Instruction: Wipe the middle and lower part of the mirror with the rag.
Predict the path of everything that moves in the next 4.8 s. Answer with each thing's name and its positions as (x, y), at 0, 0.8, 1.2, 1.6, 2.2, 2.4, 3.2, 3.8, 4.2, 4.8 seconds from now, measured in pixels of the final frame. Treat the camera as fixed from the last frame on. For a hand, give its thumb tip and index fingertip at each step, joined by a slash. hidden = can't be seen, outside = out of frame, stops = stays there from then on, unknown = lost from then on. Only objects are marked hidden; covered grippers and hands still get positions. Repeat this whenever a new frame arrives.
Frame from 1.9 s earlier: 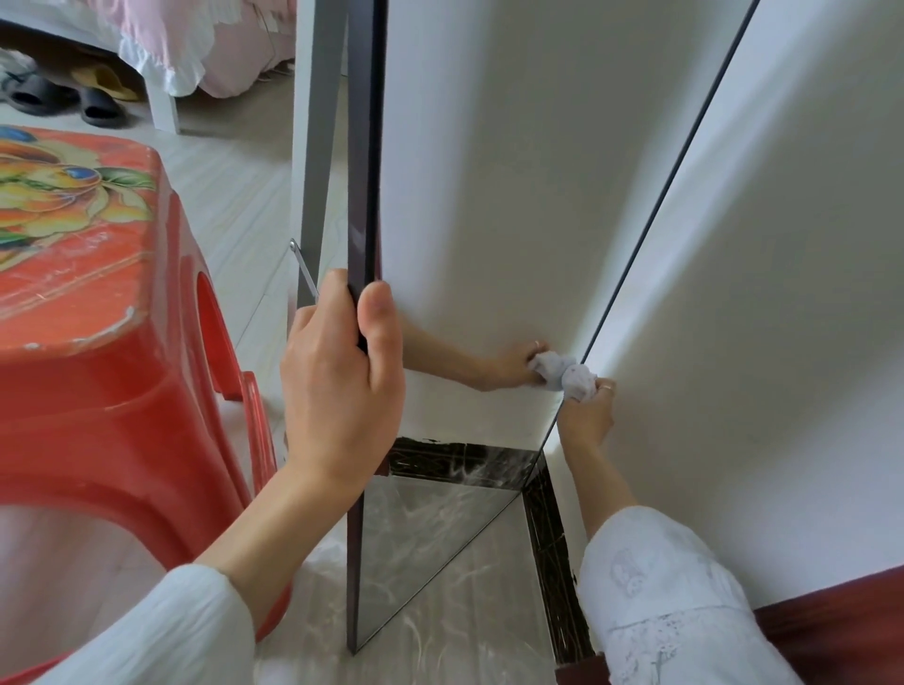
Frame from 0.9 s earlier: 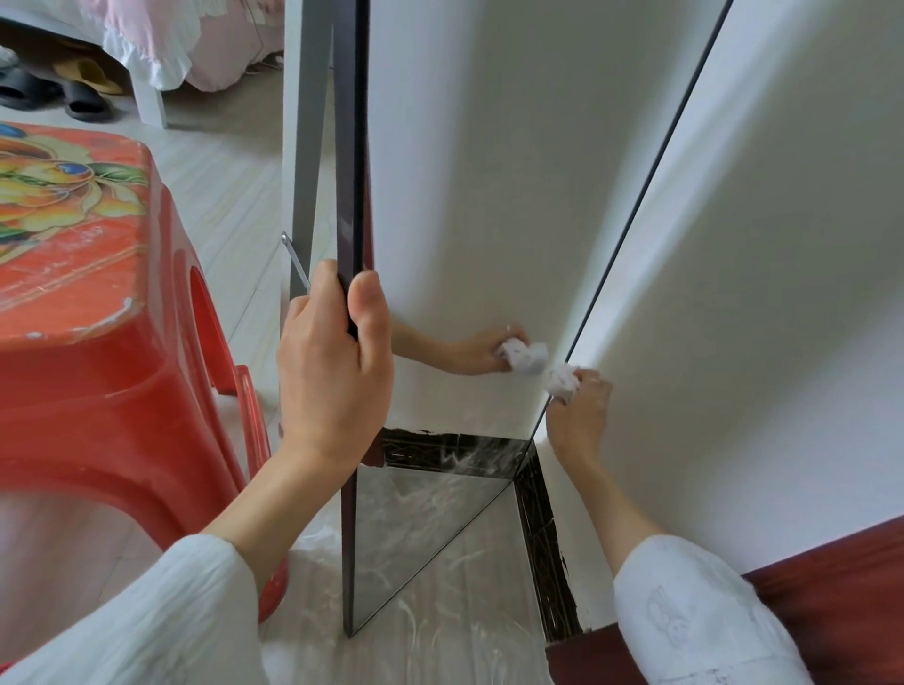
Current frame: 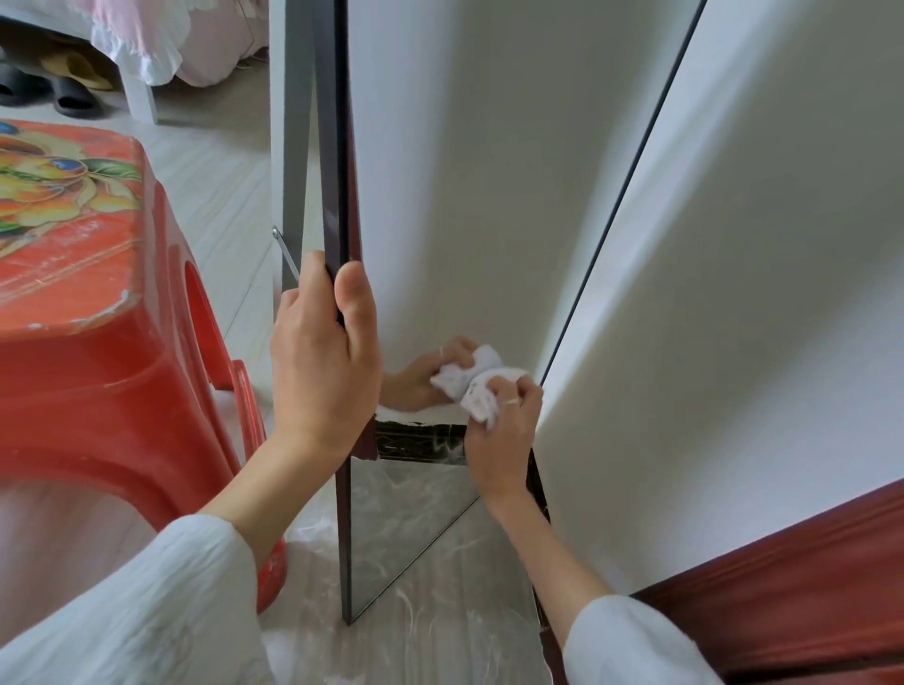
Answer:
white rag: (489, 394) (465, 384) (474, 439) (445, 358) (443, 422) (430, 371) (440, 488) (426, 533) (463, 455) (510, 417)
left hand: (351, 251)/(346, 301) (348, 260)/(348, 303) (352, 253)/(353, 305) (353, 269)/(353, 299) (318, 309)/(331, 298) (300, 380)/(322, 380) (360, 457)/(369, 463) (361, 454)/(375, 472) (356, 462)/(364, 473) (353, 460)/(340, 448)
right hand: (482, 406)/(485, 384) (463, 391)/(461, 373) (479, 446)/(480, 425) (437, 362)/(442, 342) (452, 427)/(446, 400) (437, 388)/(441, 355) (442, 503)/(442, 484) (434, 557)/(428, 534) (457, 476)/(459, 454) (510, 433)/(513, 418)

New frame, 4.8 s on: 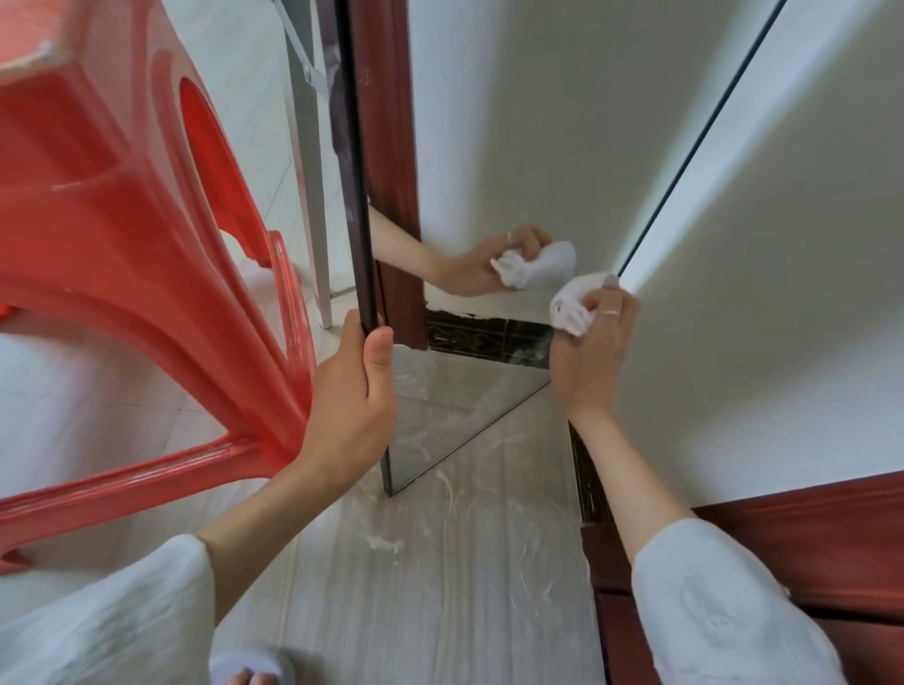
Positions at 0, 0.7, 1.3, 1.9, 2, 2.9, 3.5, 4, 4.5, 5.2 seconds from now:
white rag: (578, 302) (572, 274) (507, 388) (477, 401) (509, 358) (593, 307) (551, 383) (583, 305) (605, 314) (544, 377)
left hand: (381, 324)/(371, 317) (382, 320)/(384, 337) (382, 316)/(385, 331) (378, 319)/(380, 314) (379, 320)/(384, 320) (376, 322)/(383, 331) (382, 316)/(381, 320) (386, 342)/(391, 357) (383, 339)/(387, 360) (390, 340)/(394, 365)
right hand: (576, 321)/(581, 303) (573, 296)/(584, 265) (513, 396)/(502, 385) (476, 410)/(473, 401) (505, 365)/(504, 353) (593, 324)/(606, 295) (553, 393)/(550, 379) (580, 323)/(581, 303) (603, 335)/(617, 306) (554, 379)/(549, 376)

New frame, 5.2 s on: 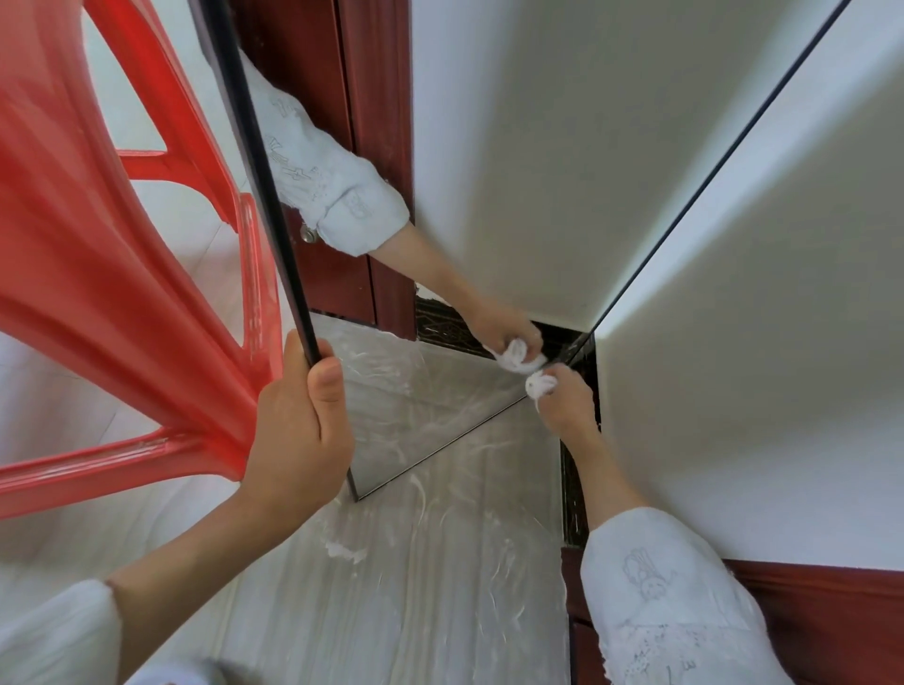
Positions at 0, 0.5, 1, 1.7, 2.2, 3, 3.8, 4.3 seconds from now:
white rag: (540, 383) (613, 306) (560, 361) (568, 335) (554, 393) (492, 404) (525, 384) (522, 416)
right hand: (550, 387)/(545, 383) (606, 333)/(617, 302) (550, 386)/(548, 360) (562, 355)/(576, 330) (552, 395)/(548, 400) (489, 418)/(492, 400) (520, 378)/(522, 371) (538, 421)/(532, 406)

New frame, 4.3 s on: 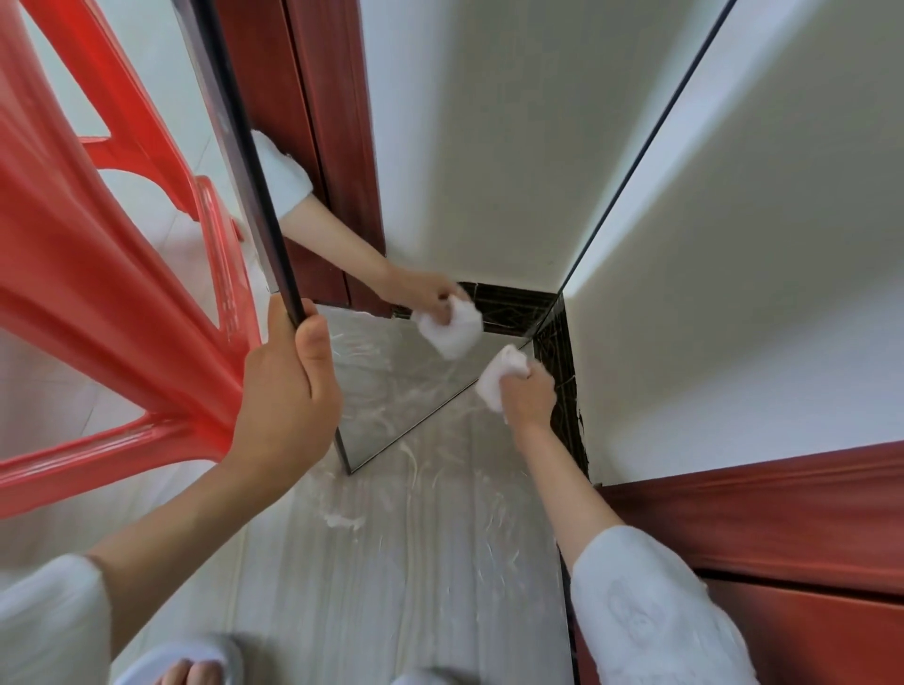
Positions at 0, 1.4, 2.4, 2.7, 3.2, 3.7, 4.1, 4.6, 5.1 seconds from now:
white rag: (500, 376) (501, 333) (457, 380) (462, 390) (462, 189) (401, 388) (381, 279) (359, 450) (398, 419)
left hand: (318, 306)/(323, 326) (315, 314)/(324, 322) (314, 312)/(328, 317) (318, 319)/(333, 319) (316, 308)/(332, 344) (275, 291)/(331, 278) (277, 293)/(325, 269) (324, 369)/(349, 391) (345, 391)/(360, 378)
right hand: (515, 378)/(508, 366) (503, 344)/(505, 325) (461, 391)/(458, 374) (471, 391)/(459, 381) (457, 188)/(460, 154) (408, 389)/(401, 364) (361, 283)/(375, 252) (351, 464)/(344, 442) (398, 424)/(403, 404)

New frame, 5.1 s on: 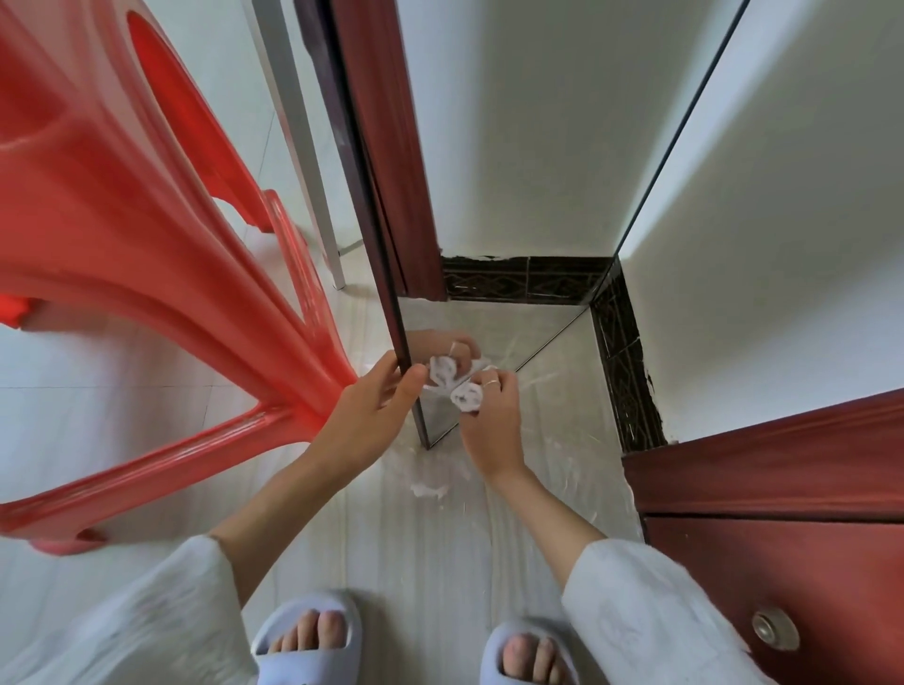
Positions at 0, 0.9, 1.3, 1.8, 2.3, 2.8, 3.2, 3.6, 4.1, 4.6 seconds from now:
white rag: (469, 393) (459, 442) (434, 448) (507, 441) (522, 439) (518, 446) (509, 449) (546, 433) (542, 464) (533, 442)
left hand: (428, 366)/(437, 354) (423, 361)/(438, 363) (419, 359)/(428, 360) (428, 448)/(431, 457) (511, 438)/(492, 436) (481, 430)/(505, 408) (493, 419)/(490, 395) (543, 469)/(548, 440) (543, 501)/(532, 403) (517, 450)/(504, 436)
right hand: (469, 398)/(472, 379) (461, 439)/(460, 433) (442, 434)/(439, 429) (506, 434)/(499, 413) (524, 431)/(530, 416) (527, 412)/(517, 397) (526, 433)/(520, 410) (558, 412)/(524, 416) (549, 418)/(520, 424) (552, 407)/(528, 406)

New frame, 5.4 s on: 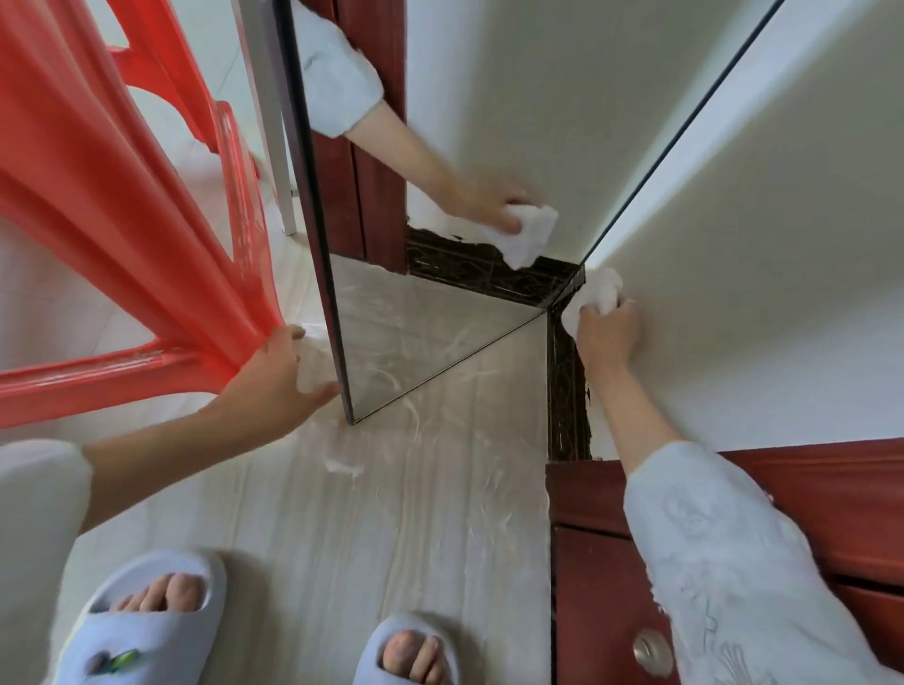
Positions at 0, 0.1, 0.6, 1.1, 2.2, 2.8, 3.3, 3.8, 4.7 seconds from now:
white rag: (593, 297) (605, 253) (567, 272) (543, 300) (483, 349) (485, 308) (567, 275) (465, 363) (452, 375)
left hand: (345, 383)/(303, 329) (367, 367)/(330, 322) (356, 340)/(340, 330) stops
right hand: (591, 309)/(604, 307) (606, 273)/(617, 261) (559, 284)/(577, 269) (534, 308)/(555, 296) (490, 345)/(485, 327) (488, 291)/(488, 287) (577, 254)/(571, 258) (478, 350)/(475, 349) (467, 364)/(461, 357)

